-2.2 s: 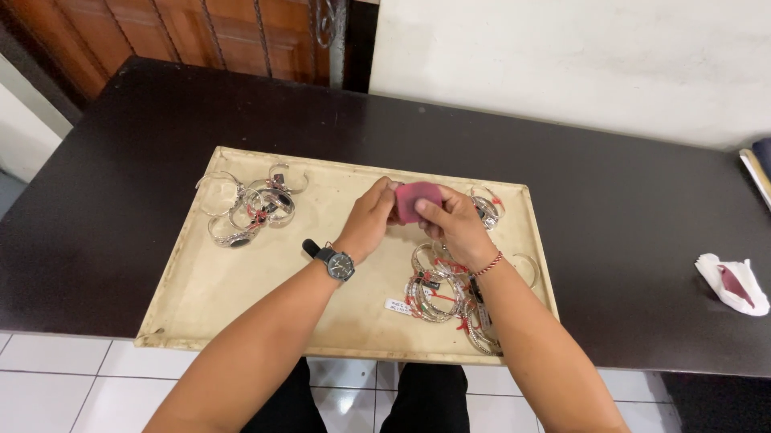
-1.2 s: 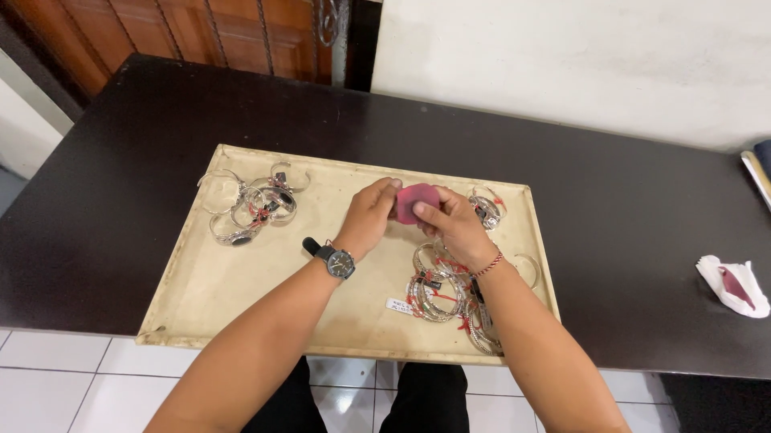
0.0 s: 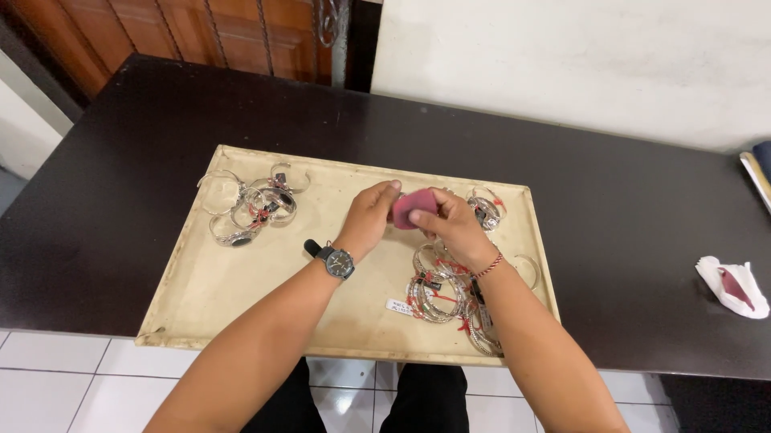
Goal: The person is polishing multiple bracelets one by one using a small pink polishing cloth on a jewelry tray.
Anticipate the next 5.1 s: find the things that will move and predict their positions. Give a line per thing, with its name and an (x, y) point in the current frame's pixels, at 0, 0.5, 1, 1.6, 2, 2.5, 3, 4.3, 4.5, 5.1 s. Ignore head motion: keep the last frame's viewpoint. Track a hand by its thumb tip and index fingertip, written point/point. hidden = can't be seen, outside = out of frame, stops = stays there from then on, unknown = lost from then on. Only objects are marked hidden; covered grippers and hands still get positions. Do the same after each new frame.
right hand: (409, 213)/(412, 209) (412, 207)/(413, 209) (411, 211)/(412, 209) (412, 212)/(415, 211) (411, 216)/(412, 210) (418, 205)/(417, 206) (420, 205)/(412, 210) (422, 203)/(415, 214) (413, 209)/(406, 213) (409, 215)/(415, 217)

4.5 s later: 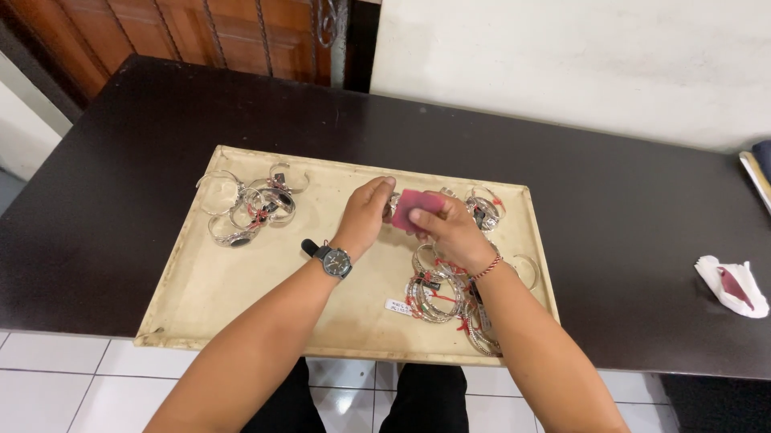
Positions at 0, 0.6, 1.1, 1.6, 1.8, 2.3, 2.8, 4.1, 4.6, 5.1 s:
pink polishing cloth: (416, 209) (412, 211) (414, 207) (415, 204) (424, 193) (424, 194) (424, 200) (419, 200) (418, 207) (416, 210)
silver cuff bracelet: (394, 202) hidden hidden hidden (408, 209) (399, 198) (399, 196) (403, 213) (403, 214) (392, 199)
left hand: (389, 180)/(393, 203) (392, 179)/(395, 207) (397, 178)/(403, 205) (396, 181)/(398, 207) (396, 181)/(397, 207) (391, 178)/(392, 206) (388, 177)/(389, 202) (403, 190)/(401, 212) (405, 188)/(400, 212) (389, 179)/(396, 193)
right hand: (411, 209)/(404, 213) (408, 215)/(414, 218) (410, 210)/(410, 213) (412, 205)/(416, 215) (426, 196)/(425, 212) (420, 197)/(425, 208) (417, 201)/(419, 205) (415, 201)/(414, 208) (412, 207)/(410, 209) (409, 211)/(405, 209)

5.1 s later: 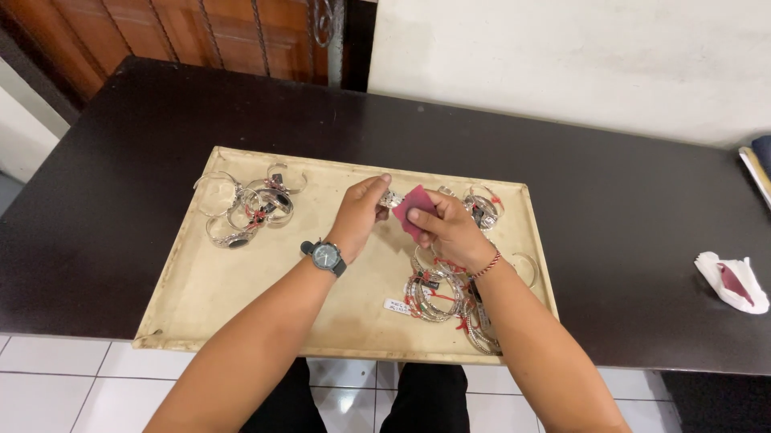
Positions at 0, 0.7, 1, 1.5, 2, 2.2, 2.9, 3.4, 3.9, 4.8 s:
left hand: (387, 180)/(394, 193) (402, 189)/(405, 207) (390, 177)/(396, 199) (393, 180)/(399, 205) (395, 180)/(402, 203) (393, 181)/(402, 199) (392, 176)/(403, 195) (395, 182)/(405, 197) (392, 184)/(404, 197) (388, 178)/(402, 193)

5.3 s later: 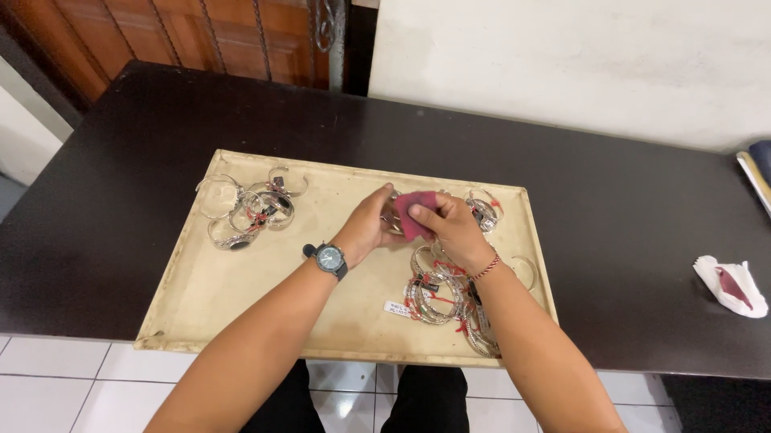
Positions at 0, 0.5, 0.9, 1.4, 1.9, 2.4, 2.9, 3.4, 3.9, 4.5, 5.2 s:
silver cuff bracelet: (392, 213) (391, 214) (393, 221) (401, 206) (402, 205) (402, 210) (402, 215) (402, 220) (399, 220) (399, 214) (400, 226)
right hand: (407, 207)/(412, 214) (408, 206)/(416, 219) (406, 206)/(418, 215) (402, 222)/(403, 226) (404, 222)/(403, 218) (411, 206)/(416, 210) (417, 203)/(420, 211) (418, 202)/(418, 211) (413, 202)/(417, 209) (406, 214)/(411, 210) (419, 200)/(419, 211)

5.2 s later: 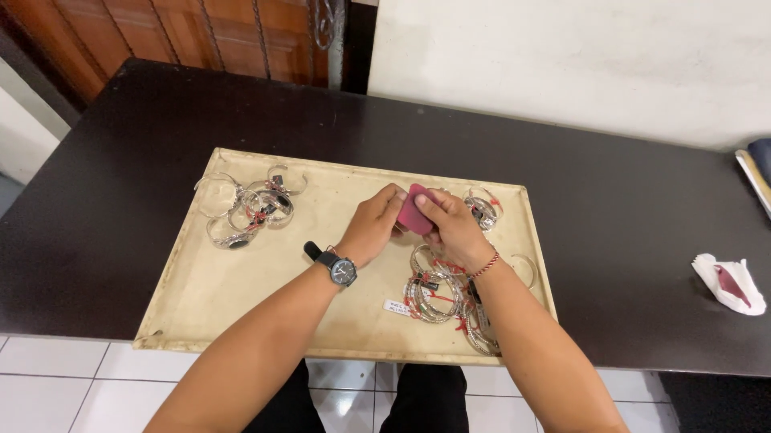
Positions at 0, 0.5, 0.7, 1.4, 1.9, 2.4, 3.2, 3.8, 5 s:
silver cuff bracelet: (399, 225) (398, 216) (397, 212) (398, 209) (399, 207) (397, 202) stops
left hand: (401, 193)/(410, 207) (398, 190)/(406, 206) (397, 188)/(400, 204) (397, 190)/(405, 206) (394, 183)/(402, 200) (391, 179)/(400, 194) (400, 187)/(404, 197) (390, 181)/(398, 196) (384, 182)/(394, 205)
right hand: (418, 199)/(418, 210) (415, 202)/(416, 210) (403, 212)/(405, 208) (414, 205)/(416, 211) (416, 200)/(419, 205) (409, 204)/(411, 204) (417, 200)/(414, 209) (411, 205)/(409, 202) (413, 202)/(411, 194)

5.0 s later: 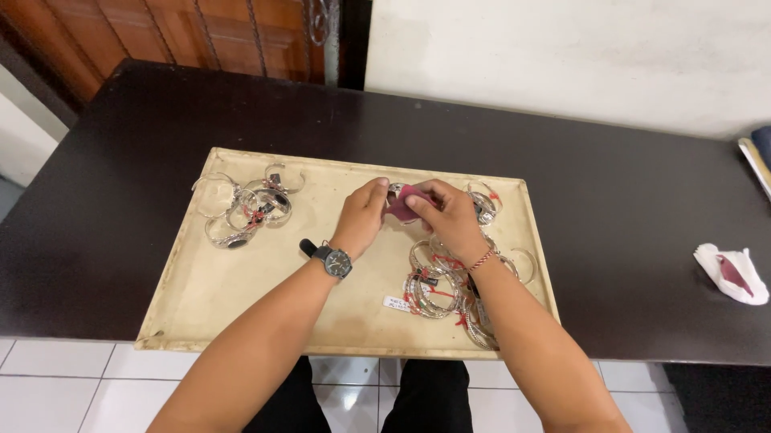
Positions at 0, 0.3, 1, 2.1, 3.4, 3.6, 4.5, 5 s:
pink polishing cloth: (406, 203) (409, 204) (403, 207) (401, 222) (398, 226) (397, 224) (419, 205) (419, 205)
silver cuff bracelet: (394, 194) (395, 196) (390, 198) (388, 196) (392, 195) (395, 192) (412, 200) (414, 198)
left hand: (381, 179)/(392, 202) (383, 180)/(394, 201) (382, 186)/(388, 210) (379, 185)/(402, 193) (387, 201)/(406, 191) (391, 202)/(409, 190) (419, 206)/(413, 173) (424, 212)/(412, 173)
right hand: (411, 199)/(408, 191) (410, 201)/(406, 188) (407, 204)/(408, 193) (400, 214)/(401, 207) (396, 222)/(398, 214) (396, 220)/(400, 211) (417, 196)/(418, 191) (413, 196)/(413, 187)

